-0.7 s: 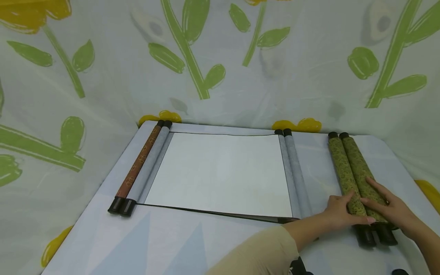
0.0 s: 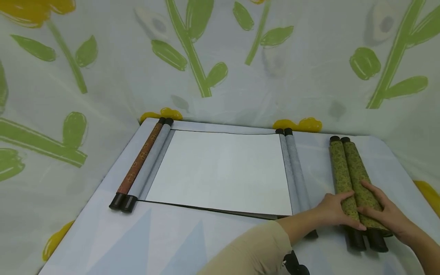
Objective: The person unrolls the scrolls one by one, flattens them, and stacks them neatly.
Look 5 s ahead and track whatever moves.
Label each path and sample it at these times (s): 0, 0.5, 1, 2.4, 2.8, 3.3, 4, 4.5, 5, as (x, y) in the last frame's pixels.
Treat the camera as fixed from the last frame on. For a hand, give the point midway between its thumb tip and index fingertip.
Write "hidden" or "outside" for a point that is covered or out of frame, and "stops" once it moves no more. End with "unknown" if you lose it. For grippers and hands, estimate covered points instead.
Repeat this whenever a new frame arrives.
green and gold patterned scroll: (351, 186) (346, 179) (335, 171) (302, 157) (292, 161) (280, 161) (275, 164) (273, 162) (270, 163)
left hand: (361, 209) (360, 207) (348, 201) (308, 178) (296, 180) (283, 177) (269, 174) (271, 173) (259, 171)
right hand: (362, 193) (359, 188) (349, 183) (304, 163) (292, 162) (284, 161) (282, 160) (277, 161) (279, 158)

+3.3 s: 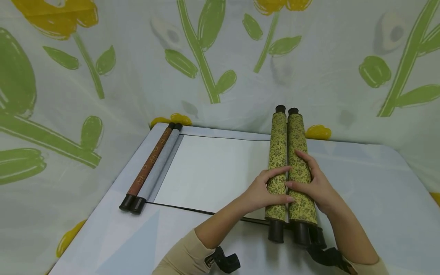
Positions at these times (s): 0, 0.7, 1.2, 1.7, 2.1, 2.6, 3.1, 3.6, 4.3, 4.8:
green and gold patterned scroll: (287, 167) (282, 169) (280, 168) (278, 169) (276, 168) (275, 168) (274, 171) stops
left hand: (291, 182) (276, 179) (279, 178) (267, 176) (269, 174) (266, 174) (262, 174) (267, 174) (255, 173) (260, 175)

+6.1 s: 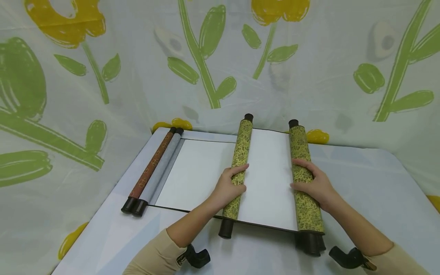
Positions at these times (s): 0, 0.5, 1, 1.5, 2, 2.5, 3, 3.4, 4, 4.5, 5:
left hand: (246, 176) (247, 177) (241, 177) (246, 176) (240, 175) (235, 175) (238, 176) (233, 175) (226, 175) (225, 175) (220, 174)
right hand: (291, 172) (290, 174) (294, 175) (294, 174) (297, 174) (302, 172) (297, 174) (299, 175) (301, 173) (299, 173) (306, 171)

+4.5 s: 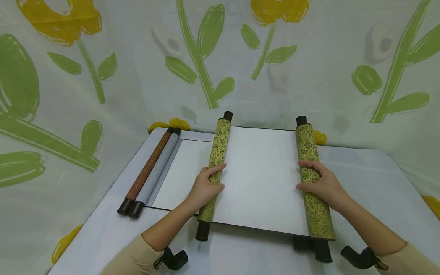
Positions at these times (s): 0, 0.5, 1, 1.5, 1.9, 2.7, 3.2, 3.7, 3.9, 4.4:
left hand: (223, 176) (219, 175) (222, 175) (217, 173) (213, 172) (211, 173) (205, 173) (207, 173) (204, 173) (197, 171)
right hand: (297, 174) (305, 172) (300, 172) (305, 173) (309, 170) (306, 172) (313, 172) (308, 176) (308, 176) (316, 175)

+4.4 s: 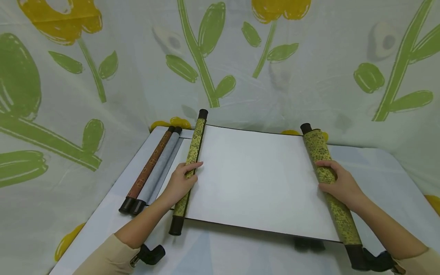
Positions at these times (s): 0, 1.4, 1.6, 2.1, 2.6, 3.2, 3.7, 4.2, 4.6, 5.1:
green and gold patterned scroll: (257, 178) (255, 178) (255, 178) (254, 178) (256, 177) (255, 179) (255, 179) (253, 179) (253, 178) (247, 177)
left hand: (198, 170) (191, 168) (188, 169) (187, 169) (186, 169) (181, 167) (181, 169) (178, 168) (174, 166) (170, 165)
right hand: (317, 174) (317, 174) (321, 174) (316, 175) (318, 174) (327, 172) (326, 177) (328, 176) (328, 175) (321, 173)

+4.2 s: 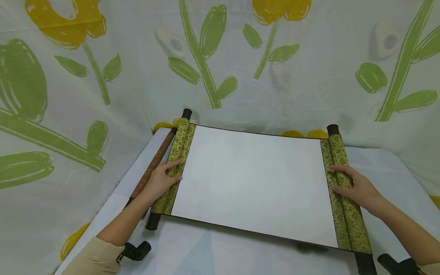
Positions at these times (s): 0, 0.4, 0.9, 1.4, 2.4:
green and gold patterned scroll: (255, 180) (255, 179) (249, 177) (243, 176) (243, 181)
left hand: (180, 168) (176, 167) (172, 166) (170, 164) (173, 168)
right hand: (330, 176) (331, 176) (323, 174) (313, 172) (309, 176)

